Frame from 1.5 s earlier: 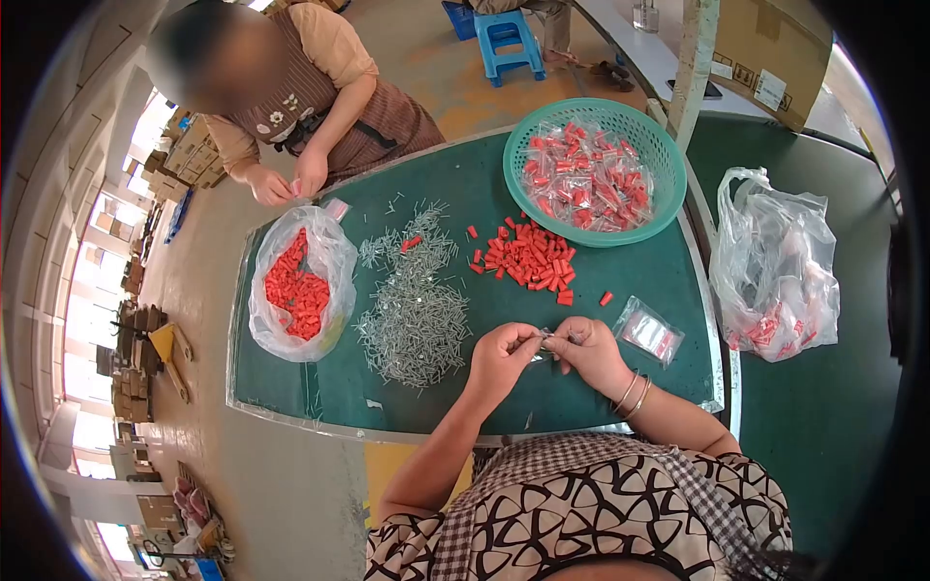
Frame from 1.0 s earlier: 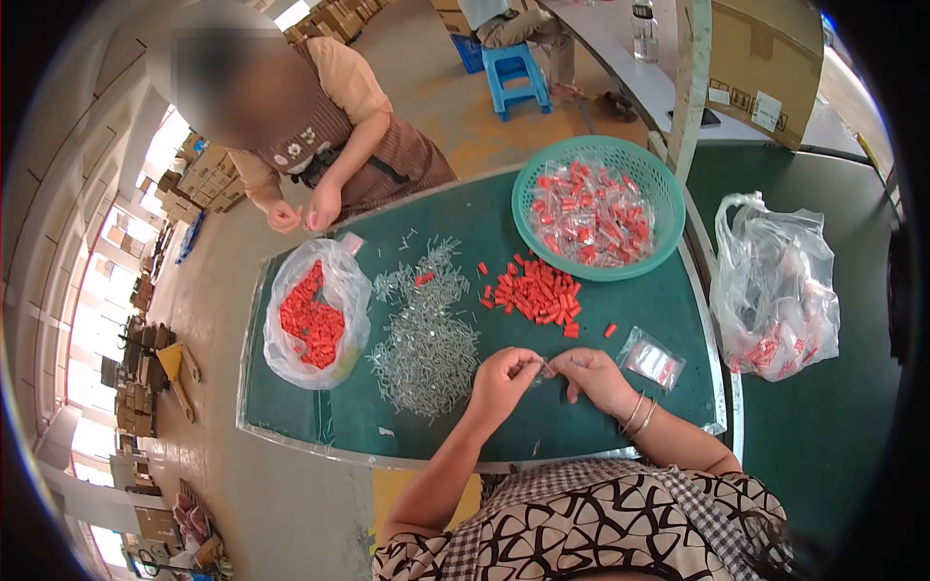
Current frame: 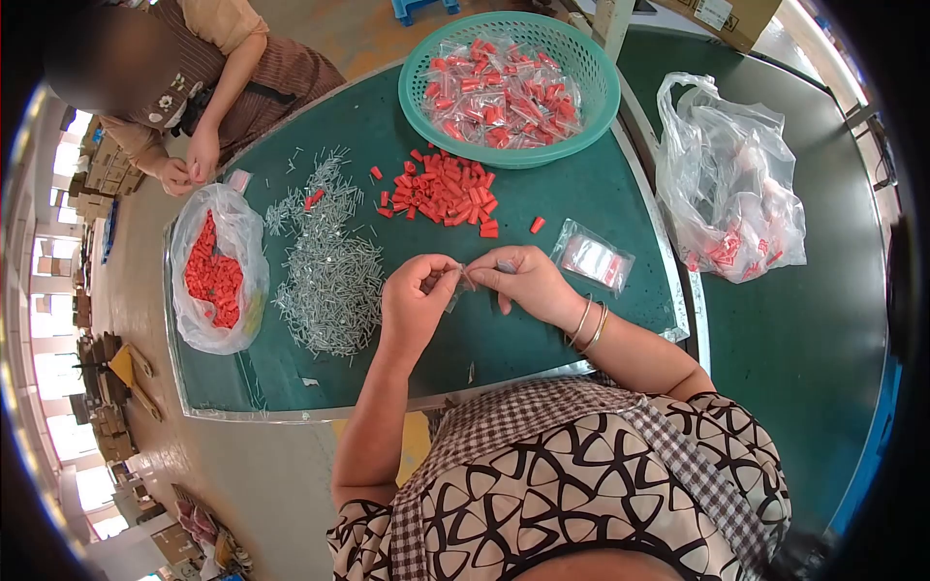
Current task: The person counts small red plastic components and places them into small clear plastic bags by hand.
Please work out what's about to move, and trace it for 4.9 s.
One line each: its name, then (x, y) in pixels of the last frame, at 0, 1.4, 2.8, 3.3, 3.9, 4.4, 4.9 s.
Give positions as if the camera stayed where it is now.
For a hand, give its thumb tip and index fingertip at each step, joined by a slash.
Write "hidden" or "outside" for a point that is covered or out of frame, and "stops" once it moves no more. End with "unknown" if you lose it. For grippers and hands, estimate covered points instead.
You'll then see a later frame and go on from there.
small clear zip bag: (459, 288) (462, 253) (472, 282) (477, 292) (478, 301) (481, 297) (481, 283)
bunch of empty clear zip bags: (504, 266) (504, 271) (505, 279) (497, 284) (497, 295) (501, 291) (506, 277)
left hand: (454, 273)/(455, 269) (474, 278)/(464, 275) (453, 285)/(453, 273) (460, 309)/(469, 296) (459, 315)/(469, 305) (459, 313)/(465, 307) (359, 247)/(360, 241)
right hand: (474, 274)/(468, 280) (481, 275)/(481, 269) (470, 306)/(466, 267) (465, 321)/(454, 281) (471, 335)/(454, 295) (468, 326)/(459, 292) (472, 310)/(463, 277)

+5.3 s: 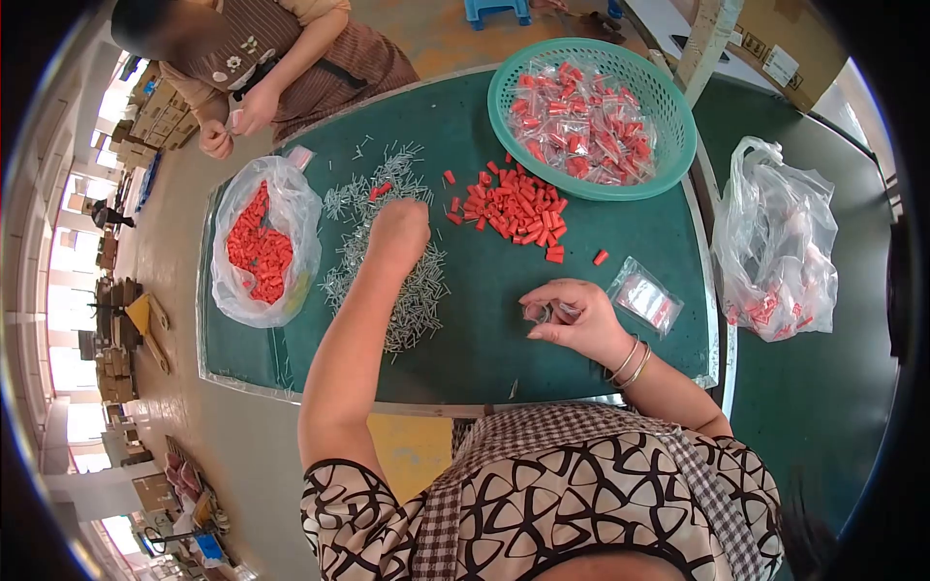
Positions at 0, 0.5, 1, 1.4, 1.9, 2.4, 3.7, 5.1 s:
small clear zip bag: (539, 312) (535, 316) (536, 312) (536, 312) (543, 300) (543, 303) (553, 297) (591, 307)
bunch of empty clear zip bags: (567, 311) (563, 316) (563, 313) (564, 312) (568, 299) (568, 303) (586, 299) (619, 310)
few small silver screws: hidden hidden hidden hidden (452, 201) (533, 299) (528, 297) hidden
left hand: (418, 221)/(416, 222) (432, 237)/(437, 230) (432, 209)/(435, 204) (442, 210)/(444, 206) (448, 210)/(445, 201) (533, 300)/(534, 293) (522, 296)/(523, 291) (557, 271)/(561, 265)
right hand: (530, 337)/(524, 303) (527, 340)/(521, 309) (528, 337)/(523, 307) (528, 335)/(522, 304) (531, 320)/(529, 288) (531, 322)/(528, 292) (543, 321)/(538, 282) (581, 325)/(579, 290)

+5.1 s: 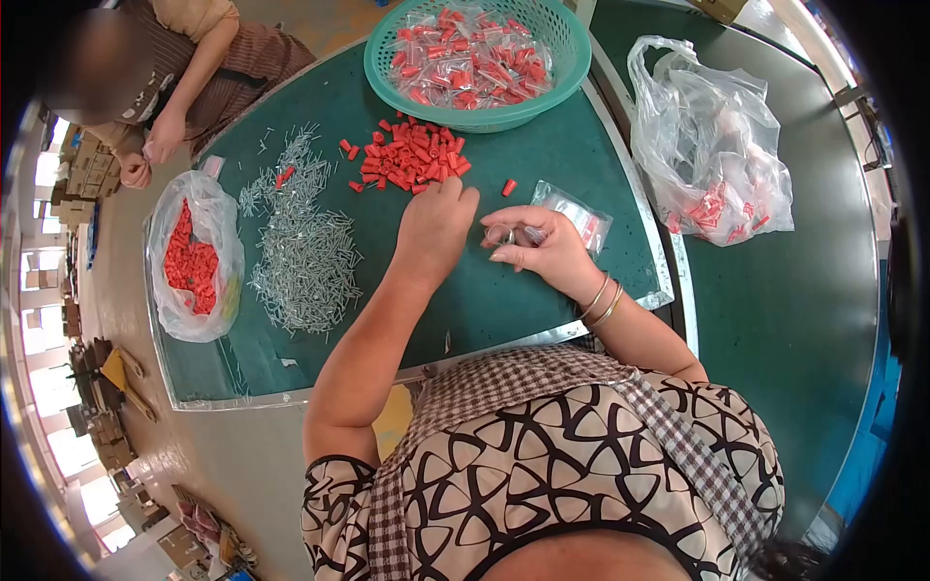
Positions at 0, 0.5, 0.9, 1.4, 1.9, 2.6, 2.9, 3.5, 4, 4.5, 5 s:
small clear zip bag: (500, 237) (497, 239) (499, 238) (496, 236) (505, 243) (449, 288) (455, 299) (438, 287) (444, 283) (448, 290) (438, 284)
bunch of empty clear zip bags: (532, 234) (532, 238) (532, 235) (526, 238) (525, 242) hidden hidden (481, 288) (484, 269) (480, 275) (475, 281)
pair of red plastic plugs: hidden (501, 242) (502, 243) (496, 243) (484, 261) (466, 287) (458, 298) (452, 288) (448, 280) (451, 289) (451, 289)
left hand: (462, 210)/(464, 203) (465, 223)/(460, 208) (447, 200)/(450, 188) (469, 232)/(471, 213) (481, 267)/(495, 242) (434, 302)/(444, 294) (429, 296)/(441, 292) (432, 288)/(433, 278) (434, 285)/(433, 270) (438, 291)/(438, 279) (437, 291)/(435, 279)
right hand: (493, 258)/(483, 223) (491, 261)/(481, 227) (493, 258)/(482, 224) (489, 257)/(481, 223) (485, 263)/(475, 233) (455, 294)/(445, 285) (459, 287)/(455, 283) (454, 291)/(453, 285) (453, 277)/(451, 273) (454, 288)/(450, 283) (452, 286)/(450, 280)

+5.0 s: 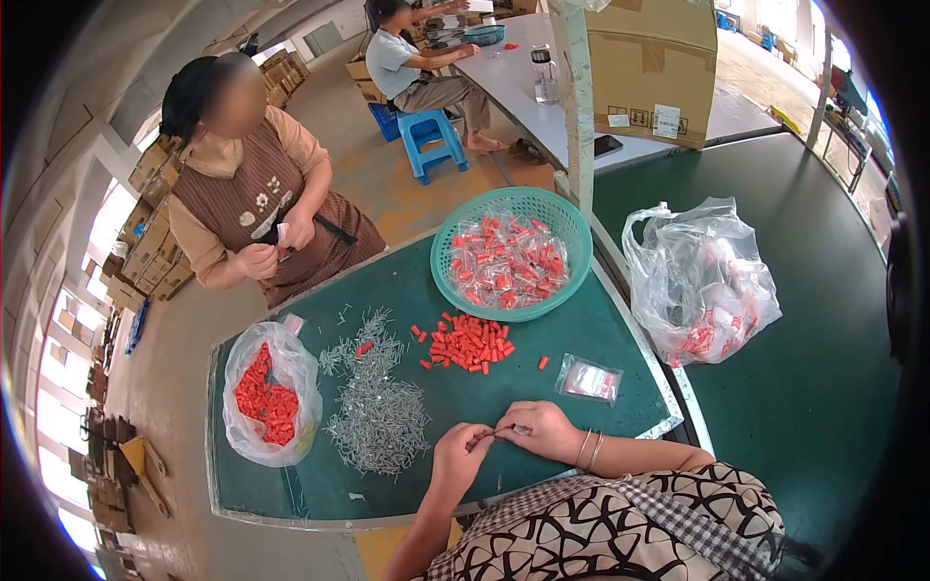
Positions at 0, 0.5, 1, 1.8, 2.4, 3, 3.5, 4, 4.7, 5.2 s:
small clear zip bag: (493, 434) (500, 438) (495, 432) (504, 435) (498, 432) (499, 439) (500, 438) (496, 424) (490, 277) hidden
bunch of empty clear zip bags: (520, 430) (519, 428) (521, 428) (526, 427) (524, 426) (521, 427) (519, 428) (526, 407) (533, 391) (521, 402)
pair of red plastic plugs: (502, 440) (502, 439) hidden hidden hidden (499, 439) (502, 438) (493, 426) (492, 277) hidden
left hand: (492, 440)/(490, 431) (491, 436)/(488, 430) (492, 435)/(489, 430) (495, 437)/(494, 430) (492, 431)/(489, 428) (490, 434)/(488, 431) (494, 435)/(490, 433) (484, 421)/(483, 421) (468, 304)/(452, 285) (506, 407)/(502, 399)
right hand: (503, 435)/(501, 431) (504, 434)/(502, 431) (506, 431)/(501, 426) (506, 431)/(506, 425) (504, 430)/(502, 426) (508, 430)/(500, 427) (506, 429)/(504, 428) (507, 417)/(508, 417) (525, 397)/(508, 387) (519, 399)/(497, 380)

